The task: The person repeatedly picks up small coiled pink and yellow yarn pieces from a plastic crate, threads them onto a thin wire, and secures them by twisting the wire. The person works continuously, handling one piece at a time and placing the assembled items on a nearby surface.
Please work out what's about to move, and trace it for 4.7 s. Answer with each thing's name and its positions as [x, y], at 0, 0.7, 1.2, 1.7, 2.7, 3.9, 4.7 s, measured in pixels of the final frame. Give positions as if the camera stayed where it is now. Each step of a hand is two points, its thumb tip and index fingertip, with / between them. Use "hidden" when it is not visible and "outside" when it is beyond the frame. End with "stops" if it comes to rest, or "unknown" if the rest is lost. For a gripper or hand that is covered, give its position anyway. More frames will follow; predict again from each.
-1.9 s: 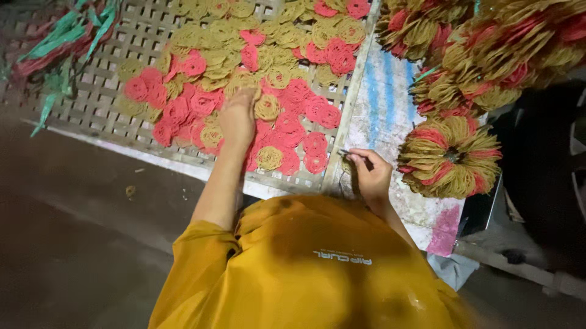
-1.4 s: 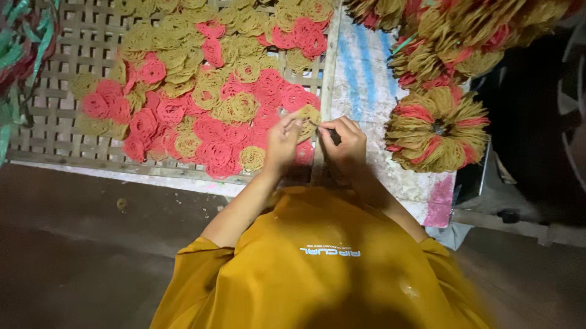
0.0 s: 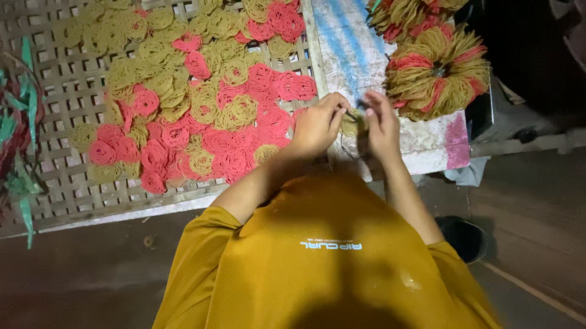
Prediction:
thin dark wire: [352, 115] [326, 114] [341, 122] [351, 111] [323, 124] [338, 124] [343, 106]
yellow coil 3: [241, 110] [288, 99] [327, 111] [349, 124] hidden hidden hidden
yellow coil 4: hidden [242, 119] [242, 119] [242, 119] [306, 111] [343, 113] [340, 125]
left hand: [342, 112]/[345, 107] [280, 101]/[283, 89] [324, 120]/[333, 105] [331, 118]/[350, 98] [297, 111]/[298, 97] [331, 119]/[337, 110] [337, 109]/[342, 104]
right hand: [367, 111]/[369, 94] [329, 116]/[329, 114] [331, 116]/[338, 113] [370, 117]/[361, 110] [327, 122]/[327, 123] [339, 120]/[337, 120] [349, 112]/[346, 102]

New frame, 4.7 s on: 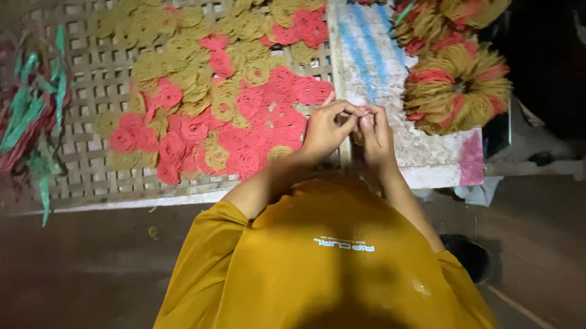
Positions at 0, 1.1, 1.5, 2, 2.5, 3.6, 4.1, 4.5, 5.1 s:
thin dark wire: [361, 114] [341, 123] [355, 121] [362, 117] [356, 110] [337, 124] [362, 120] [365, 106] [349, 113]
yellow coil 5: hidden [329, 110] [350, 118] [358, 136] hidden hidden hidden hidden hidden
yellow coil 6: hidden hidden hidden hidden [207, 89] [335, 115] [356, 133] [359, 134] hidden
left hand: [354, 117]/[360, 113] [321, 111]/[331, 101] [337, 123]/[348, 116] [354, 125]/[367, 108] [236, 93]/[217, 78] [327, 115]/[340, 102] [345, 129]/[359, 113] [359, 119]/[370, 106] [262, 78]/[257, 70]
right hand: [366, 121]/[365, 111] [343, 125]/[346, 124] [351, 125]/[359, 112] [362, 125]/[365, 117] [361, 115]/[353, 122] [343, 125]/[341, 132] [365, 120]/[362, 125] [368, 119]/[361, 117] [353, 119]/[346, 122]

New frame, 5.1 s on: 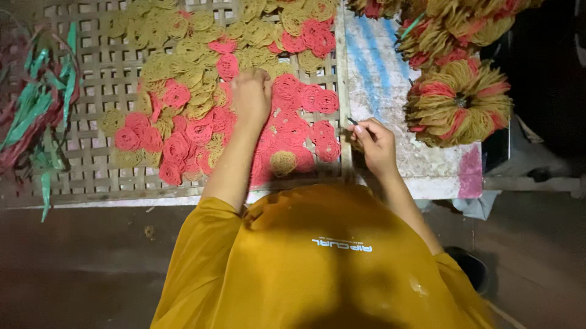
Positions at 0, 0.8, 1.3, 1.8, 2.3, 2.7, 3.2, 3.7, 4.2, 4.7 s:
thin dark wire: [354, 122] [343, 127] [355, 128] [361, 130] [342, 124] [342, 122] [337, 130] [337, 130] [343, 127] [348, 137]
yellow coil 7: [255, 78] [329, 113] [353, 126] [362, 138] hidden hidden hidden hidden hidden hidden
yellow coil 8: hidden hidden hidden hidden hidden [176, 73] [279, 89] [326, 118] stops
left hand: [269, 85]/[265, 76] [319, 111]/[329, 106] [340, 131]/[352, 122] [352, 125]/[360, 118] [328, 116]/[332, 112] [194, 77]/[189, 63] [271, 95]/[275, 88] [315, 125]/[319, 117] [314, 133]/[319, 126] [343, 128]/[351, 133]
right hand: [358, 128]/[351, 131] [346, 130]/[345, 133] [360, 126]/[350, 132] [378, 133]/[375, 136] [352, 125]/[351, 122] [348, 125]/[347, 126] [341, 131]/[343, 133] [336, 130]/[339, 131] [343, 128]/[343, 130] [337, 153]/[335, 145]

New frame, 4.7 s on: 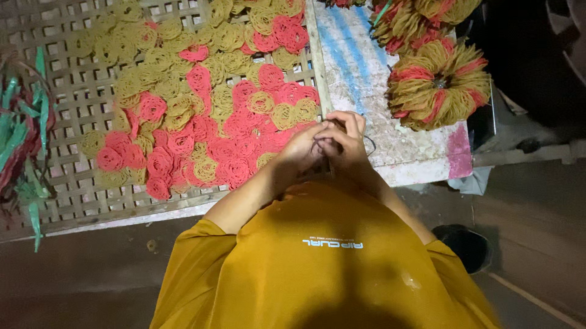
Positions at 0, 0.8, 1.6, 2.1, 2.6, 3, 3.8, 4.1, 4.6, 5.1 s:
thin dark wire: [331, 128] [331, 117] [323, 114] [331, 116] [333, 117] [336, 116] [338, 117] [338, 119] [340, 119] [329, 108]
left hand: [327, 119]/[335, 123] [327, 115]/[330, 126] [322, 120]/[319, 113] [328, 113]/[331, 112] [333, 111]/[334, 107] [337, 116]/[336, 110] [339, 122]/[340, 118] [338, 122]/[342, 118] [339, 125]/[342, 123] [332, 128]/[332, 110]
right hand: [323, 145]/[320, 137] [321, 139]/[320, 132] [334, 117]/[332, 113] [340, 112]/[338, 108] [343, 115]/[339, 112] [344, 115]/[344, 110] [342, 117]/[342, 118] [346, 118]/[343, 116] [343, 119]/[340, 117] [332, 126]/[330, 121]

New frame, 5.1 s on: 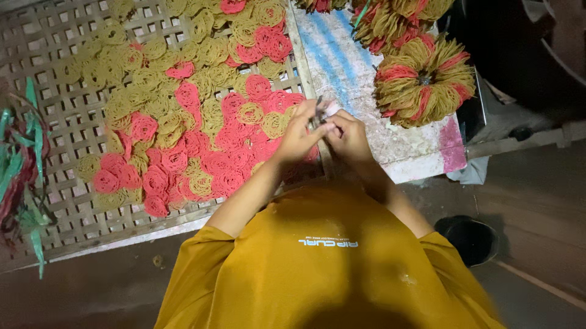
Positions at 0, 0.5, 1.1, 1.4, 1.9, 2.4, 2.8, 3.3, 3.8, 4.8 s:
thin dark wire: [320, 110] [331, 140] [322, 126] [322, 121] [329, 116] [328, 118] [328, 115] [339, 118] [339, 125] [300, 122]
yellow coil 8: [292, 114] [292, 114] [292, 114] [292, 114] [292, 114] [292, 114] [292, 114] [292, 114] [292, 114] [278, 116]
left hand: [324, 129]/[323, 111] [314, 122]/[330, 132] [326, 134]/[324, 131] [319, 124]/[319, 117] [326, 118]/[326, 112] [326, 119]/[328, 112] [329, 121]/[333, 119] [338, 132]/[339, 125] [337, 126]/[340, 126] [274, 118]/[273, 110]
right hand: [324, 127]/[322, 122] [328, 142]/[322, 132] [333, 134]/[329, 128] [331, 122]/[330, 119] [335, 117]/[334, 108] [332, 123]/[334, 121] [336, 119]/[337, 117] [343, 117]/[344, 117] [350, 99]/[351, 91] [313, 126]/[315, 125]

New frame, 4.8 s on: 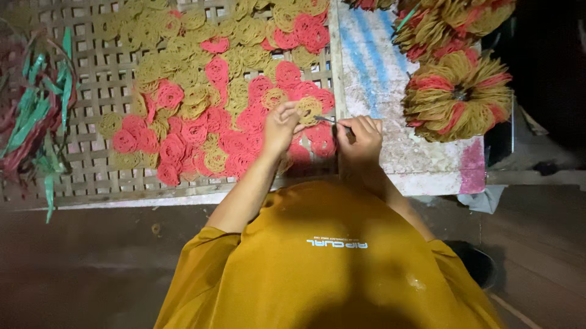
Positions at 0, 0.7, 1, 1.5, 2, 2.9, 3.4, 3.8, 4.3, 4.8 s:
thin dark wire: [328, 120] [344, 126] [364, 119] [348, 120] [342, 117] [340, 117] [333, 117] [335, 119] [334, 125] [342, 121]
yellow coil 8: [308, 110] [337, 120] [357, 123] hidden hidden hidden hidden hidden hidden hidden
pink coil: hidden hidden hidden hidden hidden [267, 83] [320, 108] [321, 112] [326, 119] [341, 129]
left hand: [301, 112]/[301, 103] [329, 124]/[338, 118] [348, 122]/[355, 116] [346, 124]/[345, 118] [291, 80]/[274, 61] [292, 94]/[280, 71] [309, 105]/[316, 94] [314, 111]/[320, 98] [315, 117]/[326, 107] [332, 118]/[337, 114]
right hand: [340, 126]/[343, 126] [343, 126]/[345, 126] [369, 121]/[370, 125] [353, 131]/[354, 116] [346, 119]/[343, 116] [344, 117]/[347, 117] [345, 121]/[347, 121] [347, 124]/[349, 124] [341, 129]/[342, 128] [356, 130]/[354, 124]

